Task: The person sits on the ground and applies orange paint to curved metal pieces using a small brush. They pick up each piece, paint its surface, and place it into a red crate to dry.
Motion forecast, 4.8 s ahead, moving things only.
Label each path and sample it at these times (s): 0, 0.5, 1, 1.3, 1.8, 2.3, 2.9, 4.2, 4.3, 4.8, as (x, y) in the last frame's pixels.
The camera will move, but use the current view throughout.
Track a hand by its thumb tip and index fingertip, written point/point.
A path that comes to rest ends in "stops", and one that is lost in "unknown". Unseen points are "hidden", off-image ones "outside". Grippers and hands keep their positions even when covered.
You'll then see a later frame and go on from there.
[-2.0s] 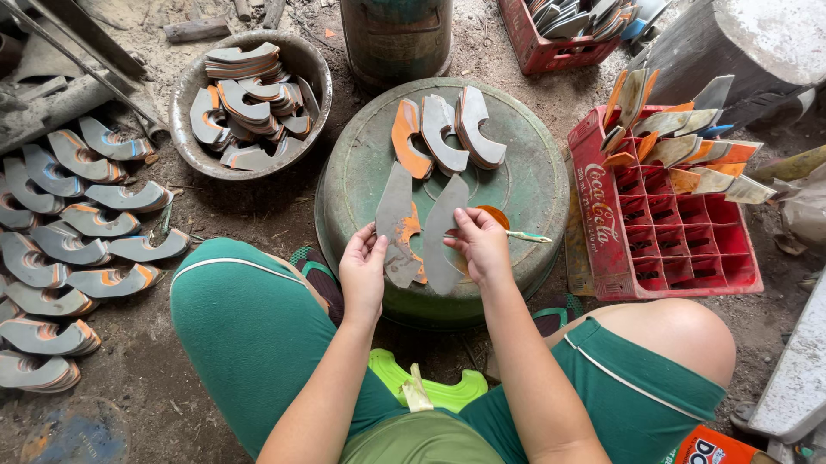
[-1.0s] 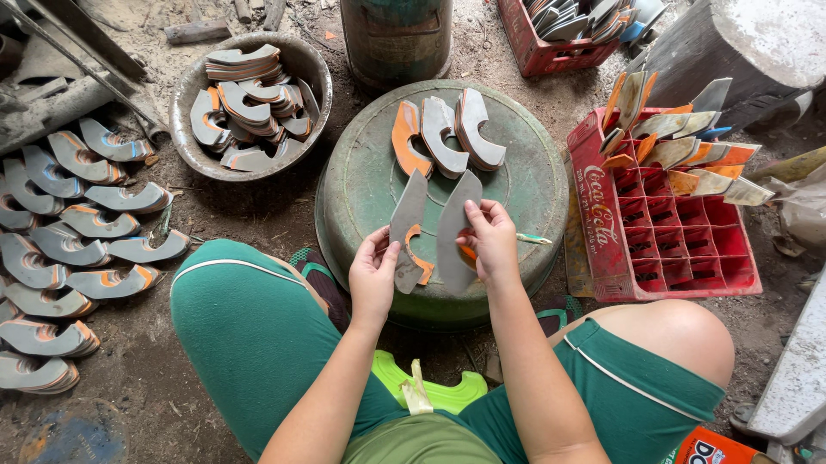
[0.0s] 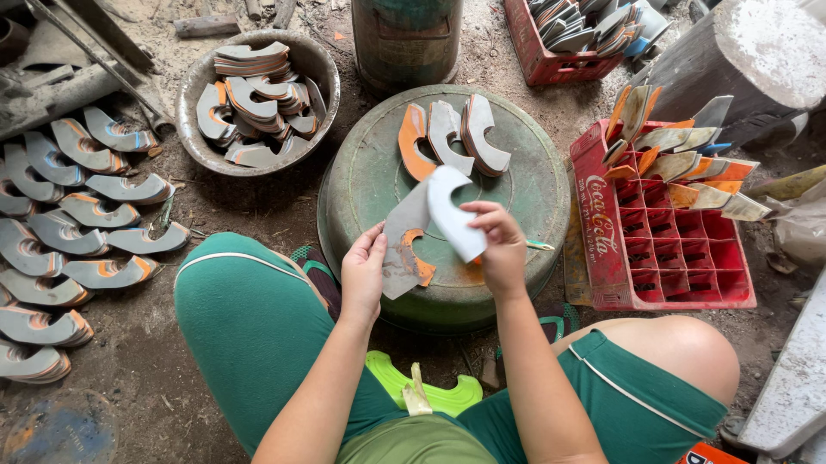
gray curved metal piece: (401, 232) (403, 231) (398, 228) (418, 223) (403, 195) (413, 180) (458, 205) (413, 173) (413, 175) (377, 162)
light gray curved metal piece: (448, 214) (498, 213) (483, 231) (452, 251) (460, 242) (459, 218) (460, 232) (443, 178) (446, 173) (448, 184)
left hand: (382, 236)/(388, 222) (386, 239)/(389, 223) (380, 235)/(381, 218) (404, 243)/(404, 224) (379, 209)/(381, 193) (393, 186)/(405, 156) (461, 262)/(446, 222) (398, 196)/(399, 183) (396, 197)/(398, 184) (370, 185)/(367, 170)
right hand: (467, 225)/(471, 224) (512, 202)/(519, 171) (505, 204)/(495, 210) (464, 219)/(460, 225) (463, 221)/(462, 217) (466, 210)/(473, 206) (478, 205)/(471, 205) (435, 225)/(430, 212) (437, 225)/(426, 214) (450, 217)/(442, 206)

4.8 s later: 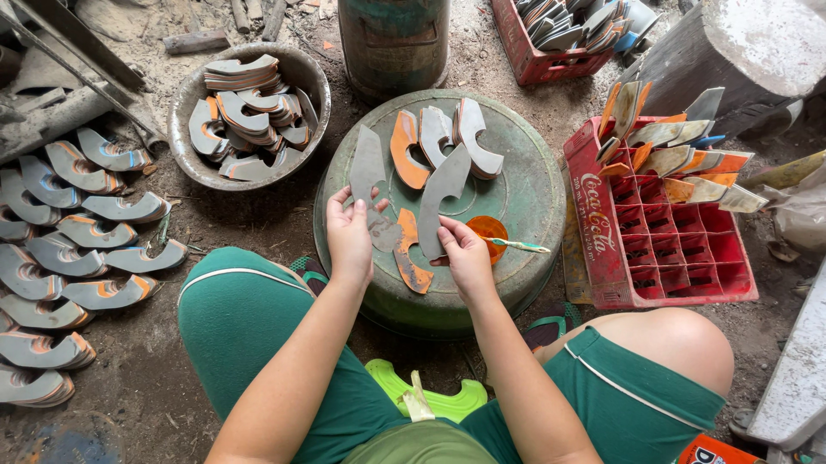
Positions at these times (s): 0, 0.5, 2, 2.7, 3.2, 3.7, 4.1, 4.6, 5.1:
gray curved metal piece: (365, 178) (377, 179) (403, 196) (370, 186) (384, 199) (363, 188) (362, 179) (423, 261) (419, 212)
light gray curved metal piece: (438, 196) (431, 207) (410, 193) (425, 193) (402, 177) (422, 179) (444, 223) stops
left hand: (359, 201)/(356, 187) (370, 205)/(366, 190) (405, 218)/(388, 195) (362, 198)/(367, 182) (374, 204)/(374, 191) (360, 202)/(354, 188) (353, 196)/(354, 182) (426, 229)/(442, 232) (402, 219)/(413, 209)
right hand: (441, 229)/(433, 217) (429, 247)/(433, 226) (399, 260)/(410, 231) (417, 247)/(426, 226) (419, 246)/(408, 231) (433, 234)/(429, 217) (481, 226)/(484, 199) (482, 171)/(474, 202) (502, 186)/(495, 219)

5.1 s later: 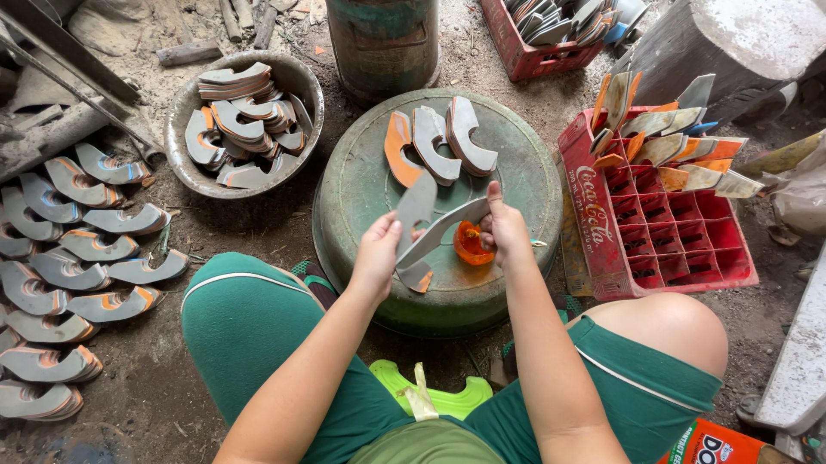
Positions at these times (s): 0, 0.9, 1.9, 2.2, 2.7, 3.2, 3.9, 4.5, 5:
gray curved metal piece: (413, 213) (368, 197) (370, 184) (355, 167) (363, 179) (372, 189) (390, 209) (407, 205) (430, 194)
light gray curved metal piece: (443, 228) (409, 181) (422, 175) (398, 185) (417, 174) (391, 201) (394, 213) (408, 209) (430, 198)
left hand: (397, 221)/(407, 210) (370, 208)/(362, 195) (383, 208)/(348, 174) (381, 210)/(340, 171) (372, 199)/(338, 177) (382, 203)/(369, 183) (358, 175)/(387, 161) (371, 180)/(381, 167) (383, 192)/(389, 190)
right hand: (495, 184)/(490, 217) (430, 226)/(421, 227) (430, 227)/(428, 224) (410, 240)/(409, 239) (423, 233)/(421, 229) (405, 249)/(400, 243) (413, 251)/(396, 248) (416, 248)/(412, 221) (436, 238)/(427, 213)

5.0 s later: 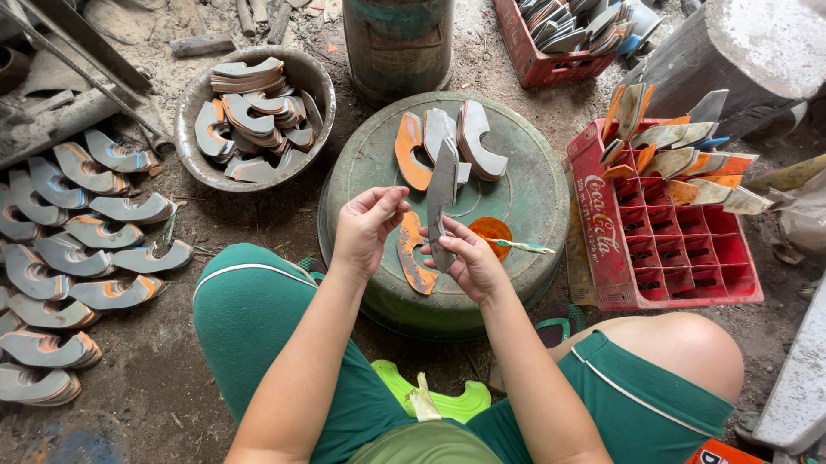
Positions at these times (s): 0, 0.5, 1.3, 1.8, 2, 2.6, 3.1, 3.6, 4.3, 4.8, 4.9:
gray curved metal piece: (440, 196) (437, 198) (422, 191) (459, 226) (462, 228) (459, 229) (436, 207) (442, 210) (413, 207) (423, 206) (435, 216)
light gray curved metal piece: (440, 200) (437, 202) (425, 194) (461, 226) (465, 229) (467, 227) (474, 218) (480, 236) (459, 187) (475, 239) (476, 245)
left hand: (394, 193)/(400, 190) (399, 196)/(422, 199) (411, 204)/(430, 202) (447, 262)/(452, 233) (451, 264)/(444, 226) (445, 245)/(464, 249) (405, 226)/(430, 228) (418, 231)/(435, 230) (395, 217)/(417, 215) (388, 214)/(417, 224) (397, 217)/(423, 236)
right hand: (445, 240)/(436, 214) (453, 238)/(426, 226) (446, 231)/(441, 225) (473, 213)/(465, 203) (489, 211)/(474, 197) (503, 203)/(491, 207) (524, 207)/(530, 182) (525, 210)/(520, 189) (489, 219)/(484, 216) (533, 215)/(544, 215) (529, 218)/(541, 215)

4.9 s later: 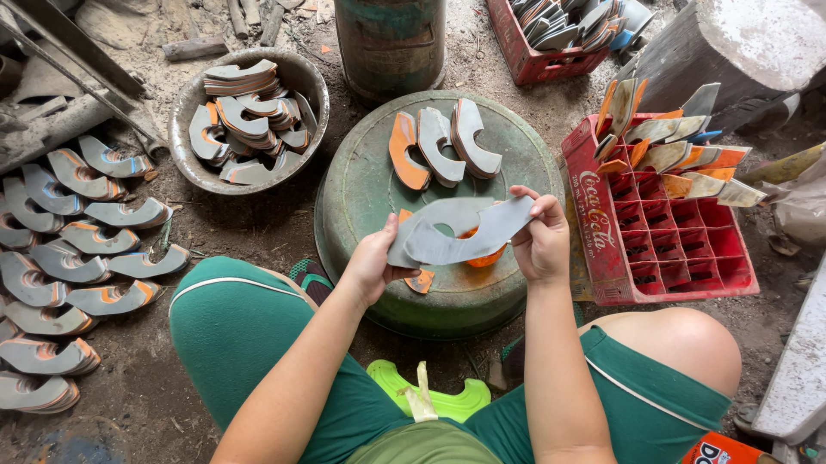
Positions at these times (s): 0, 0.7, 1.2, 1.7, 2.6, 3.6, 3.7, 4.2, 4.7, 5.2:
gray curved metal piece: (430, 214) (404, 205) (419, 202) (397, 189) (380, 198) (340, 232) (345, 225) (343, 189) (349, 185) (325, 184)
light gray curved metal piece: (471, 242) (484, 251) (460, 201) (481, 178) (401, 209) (348, 235) (349, 222) (350, 169) (356, 154) (352, 195)
worn orange curved metal piece: (416, 276) (416, 276) (416, 276) (416, 276) (416, 276) (387, 231) (368, 217) (347, 189) (354, 179) (395, 213)
left hand: (391, 216)/(418, 234) (382, 211)/(405, 223) (394, 220)/(417, 224) (379, 215)/(399, 211) (383, 215)/(399, 216) (351, 246)/(343, 236) (352, 243)/(349, 235) (349, 205)/(345, 195) (359, 199)/(352, 188) (339, 209)/(329, 205)
right hand: (523, 214)/(535, 211) (529, 212)/(529, 208) (513, 207)/(507, 204) (537, 200)/(535, 194) (424, 251)/(425, 244) (384, 272)/(395, 247) (366, 263)/(376, 238) (386, 208)/(395, 186) (376, 182)/(386, 172) (411, 234)/(406, 226)

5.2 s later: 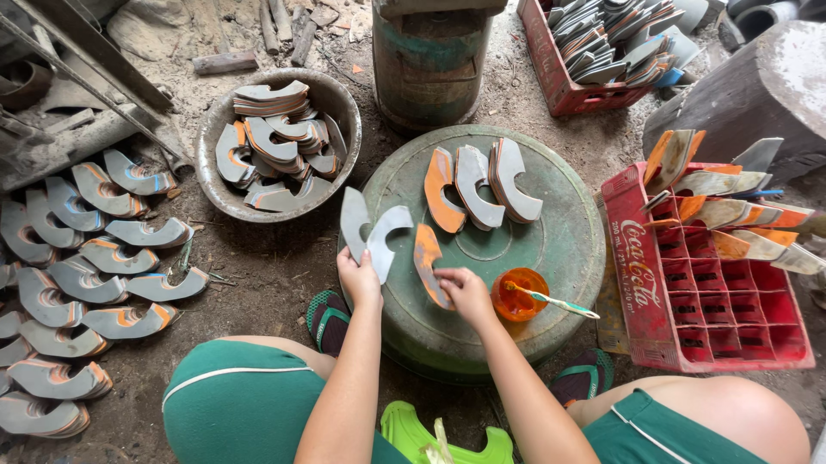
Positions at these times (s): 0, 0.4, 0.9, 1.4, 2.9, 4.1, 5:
gray curved metal piece: (352, 224) (356, 236) (361, 235) (365, 240) (367, 227) (389, 246) (369, 233)
light gray curved metal piece: (381, 238) (394, 250) stops
worn orange curved metal piece: (426, 264) (438, 288) stops
orange and gray curved metal pieces bunch: (438, 191) (438, 191) (431, 183) (454, 215) (516, 223) (533, 232) (430, 202)
left hand: (365, 251)/(355, 245) (374, 264)/(361, 259) (373, 263)/(364, 257) (372, 266)/(365, 258) (373, 251)/(365, 245) (386, 259)/(375, 251) (371, 255)/(364, 253)
right hand: (441, 285)/(436, 275) (432, 242)/(445, 221) (428, 223)/(442, 204) (481, 252)/(453, 234) (526, 276)/(512, 247) (536, 288)/(525, 258) (437, 240)/(446, 214)

